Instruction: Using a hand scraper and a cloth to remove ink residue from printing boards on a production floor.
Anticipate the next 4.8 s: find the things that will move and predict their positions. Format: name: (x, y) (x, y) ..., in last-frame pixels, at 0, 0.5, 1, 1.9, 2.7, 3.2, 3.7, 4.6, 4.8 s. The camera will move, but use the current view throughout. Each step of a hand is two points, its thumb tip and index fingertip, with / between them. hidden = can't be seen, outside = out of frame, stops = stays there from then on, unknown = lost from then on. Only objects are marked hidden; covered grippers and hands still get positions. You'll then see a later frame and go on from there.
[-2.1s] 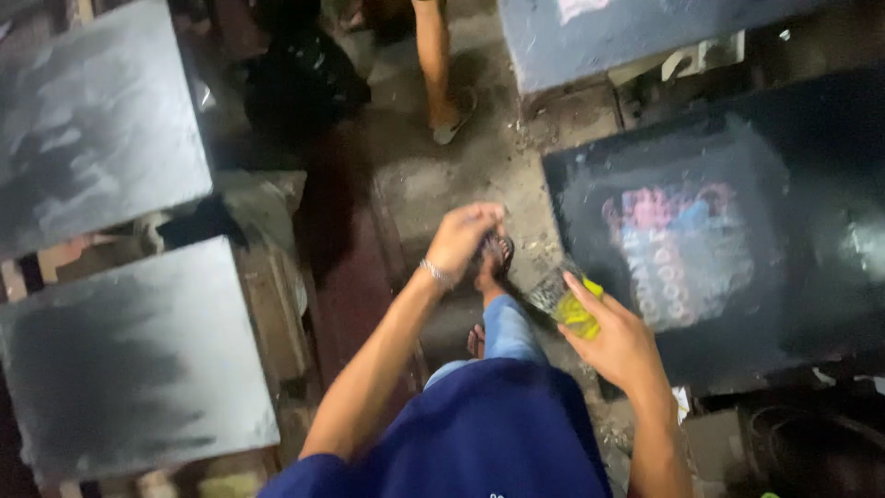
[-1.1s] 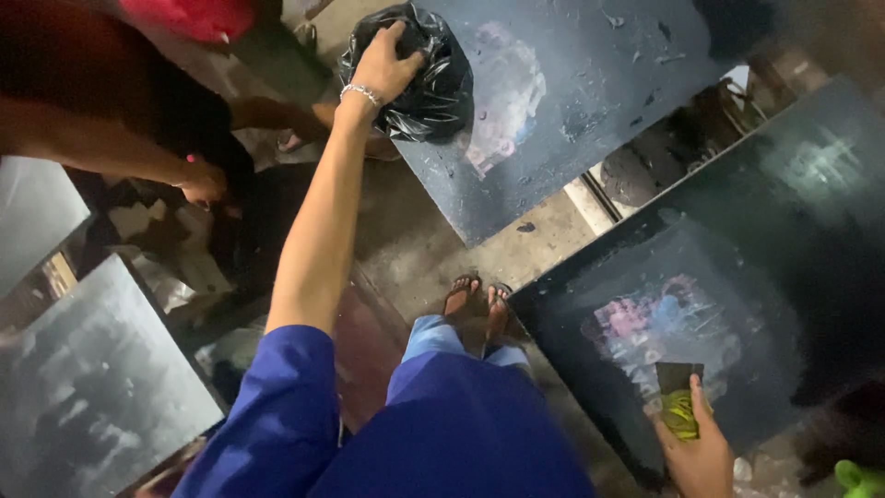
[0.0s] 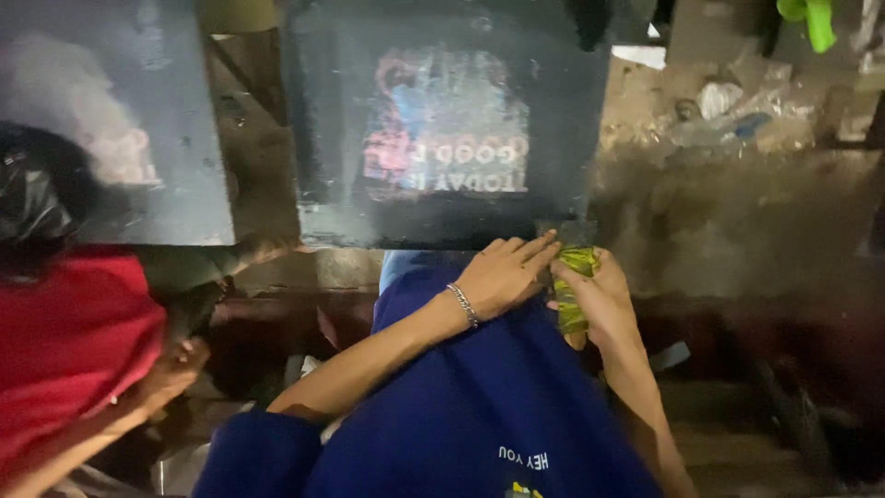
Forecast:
hand scraper with yellow-wrapped handle: (574, 270) (569, 283) (570, 247) (582, 182) (522, 139) (475, 254) (470, 256) (473, 223) (470, 226)
left hand: (542, 281)/(559, 246) (548, 289)/(555, 255) (551, 282)/(555, 236) (560, 205)/(572, 149) (487, 129)/(483, 121) (393, 201)/(397, 184) (440, 278)/(449, 244) (442, 251)/(464, 219) (440, 249)/(461, 219)
right hand: (525, 256)/(575, 244) (566, 241)/(569, 263) (561, 187)/(582, 213) (583, 124)/(596, 152) (508, 154)/(536, 106) (462, 286)/(471, 230) (453, 283)/(469, 236) (448, 242)/(474, 198) (445, 243)/(472, 201)

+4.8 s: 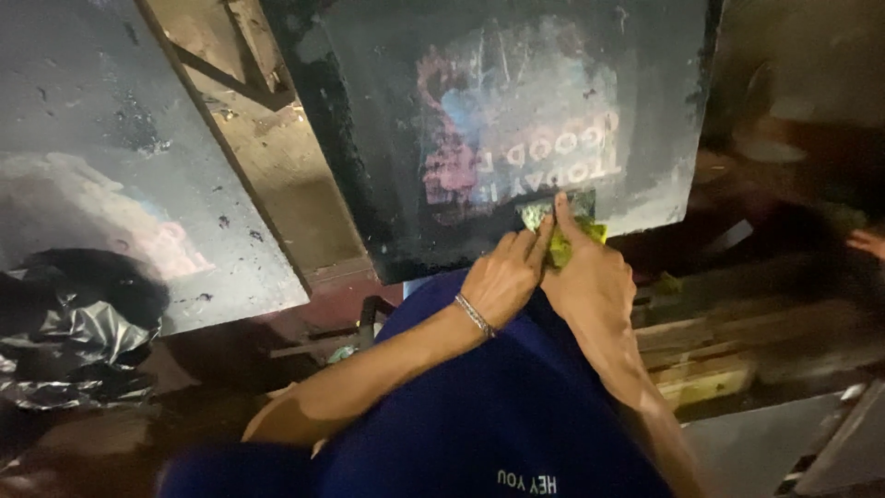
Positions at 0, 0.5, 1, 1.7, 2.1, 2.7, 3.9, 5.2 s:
hand scraper with yellow-wrapped handle: (566, 230) (570, 209) outside (453, 245) (484, 301) (522, 251) outside (459, 268)
left hand: (531, 259)/(551, 221) (530, 239)/(550, 200) (493, 12)/outside (412, 231)/(414, 211) (372, 249)/(380, 275) (484, 264)/(508, 242) outside (430, 291)/(433, 262)
right hand: (545, 262)/(562, 201) (544, 235)/(555, 190) (540, 9)/outside (460, 292)/(429, 230) (472, 338)/(488, 265) (507, 286)/(506, 228) outside (447, 309)/(442, 253)

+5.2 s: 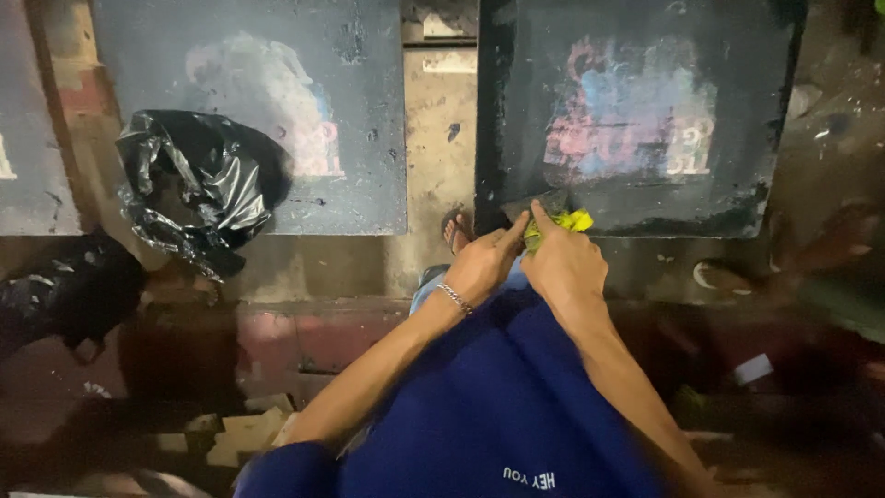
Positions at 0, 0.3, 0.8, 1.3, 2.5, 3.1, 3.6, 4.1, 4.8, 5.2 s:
hand scraper with yellow-wrapped handle: (550, 221) (558, 176) (569, 36) (515, 72) (483, 244) (506, 222) (520, 89) outside (374, 296) (421, 294)
left hand: (514, 245)/(525, 215) (517, 204)/(535, 177) (526, 84)/(551, 36) (468, 54)/(462, 46) (123, 178)/(100, 155) (487, 225)/(490, 235) (517, 96)/(522, 124) outside (161, 222)/(169, 213) (162, 188)/(149, 154)
right hand: (533, 255)/(536, 208) (543, 206)/(544, 154) (563, 66)/outside (523, 112)/(486, 45) (459, 272)/(487, 214) (486, 240)/(499, 197) (511, 118)/(527, 69) (509, 6)/outside (377, 327)/(362, 264) (410, 329)/(419, 262)

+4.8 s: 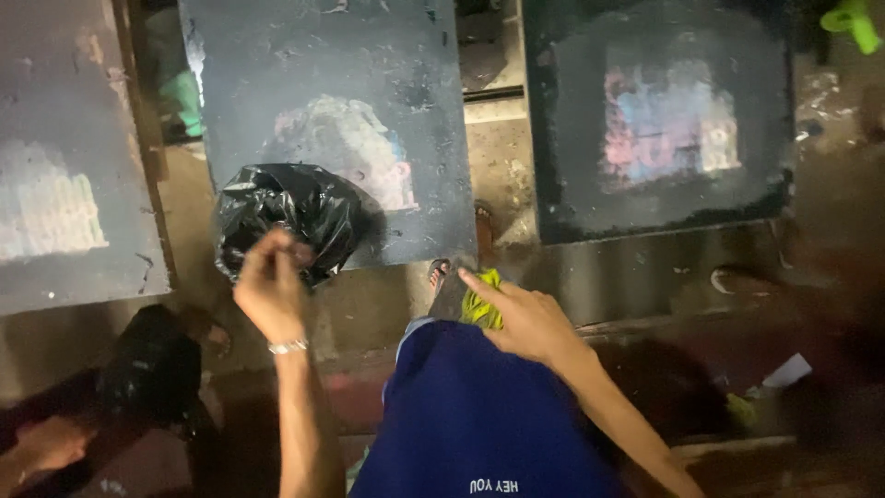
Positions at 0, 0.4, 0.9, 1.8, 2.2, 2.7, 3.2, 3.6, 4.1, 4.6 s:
hand scraper with yellow-wrapped handle: (478, 300) (526, 290) (545, 280) (483, 265) (474, 272) (468, 246) (464, 199) (458, 142) (450, 61) outside
black plastic bag: (290, 221) (286, 225) (288, 234) (10, 226) (14, 221) (31, 222) stops
left hand: (286, 250)/(296, 240) (267, 228)/(258, 199) (282, 235)/(184, 212) outside (71, 213)/(12, 196) (446, 285)/(458, 245) (436, 237)/(455, 202) (425, 180)/(448, 141) (423, 111)/(437, 59) outside
right hand: (486, 329)/(463, 273) (521, 323)/(519, 262) (531, 308)/(541, 246) (470, 298)/(465, 253) (465, 306)/(465, 256) (458, 269)/(463, 237) (455, 215)/(462, 185) (451, 169)/(460, 132) (445, 82)/(451, 41) outside

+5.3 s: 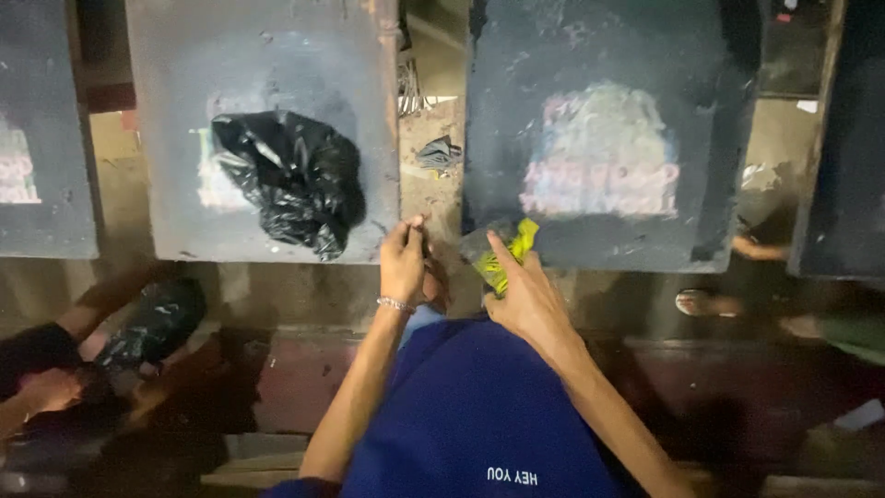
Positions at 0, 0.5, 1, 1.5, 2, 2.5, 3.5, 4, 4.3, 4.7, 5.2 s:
hand scraper with yellow-wrapped handle: (503, 259) (492, 272) (503, 193) outside (452, 199) (421, 330) (492, 250) (525, 145) (537, 83) outside (524, 124)
left hand: (418, 226)/(429, 221) (474, 265)/(480, 279) (488, 192)/(496, 212) (481, 6)/(477, 46) (431, 192)/(429, 150) (245, 207)/(254, 192) (395, 236)/(409, 218) (495, 193)/(508, 152) (518, 130)/(523, 89) outside (494, 129)/(504, 79)
right hand: (491, 294)/(492, 233) (465, 292)/(478, 251) (484, 211)/(495, 172) (492, 3)/(490, 10) (460, 237)/(438, 179) (422, 371)/(403, 306) (475, 274)/(492, 233) (508, 168)/(529, 166) (533, 116)/(540, 115) outside (530, 162)/(502, 91)

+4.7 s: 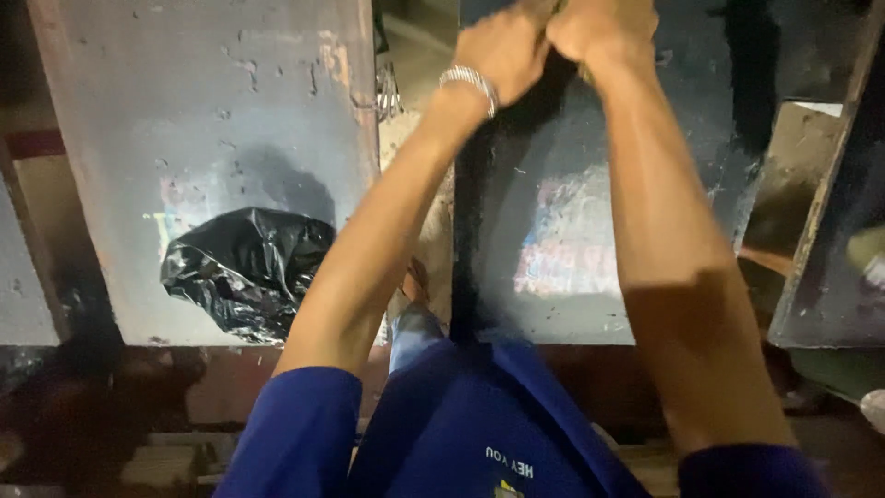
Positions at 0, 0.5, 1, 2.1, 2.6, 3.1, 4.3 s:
hand scraper with yellow-wrapped handle: (564, 11) (526, 245) (520, 379) (603, 218) (611, 146) outside (696, 222)
left hand: (544, 35)/(548, 12) (491, 232)/(503, 188) (224, 301)/(202, 287) (578, 249)/(589, 214) (581, 190)/(604, 143) outside (429, 182)/(422, 173)
right hand: (565, 19)/(578, 20) (531, 282)/(502, 211) (500, 406)/(510, 338) (588, 247)/(586, 203) (622, 177)/(607, 127) outside (709, 250)/(698, 212)

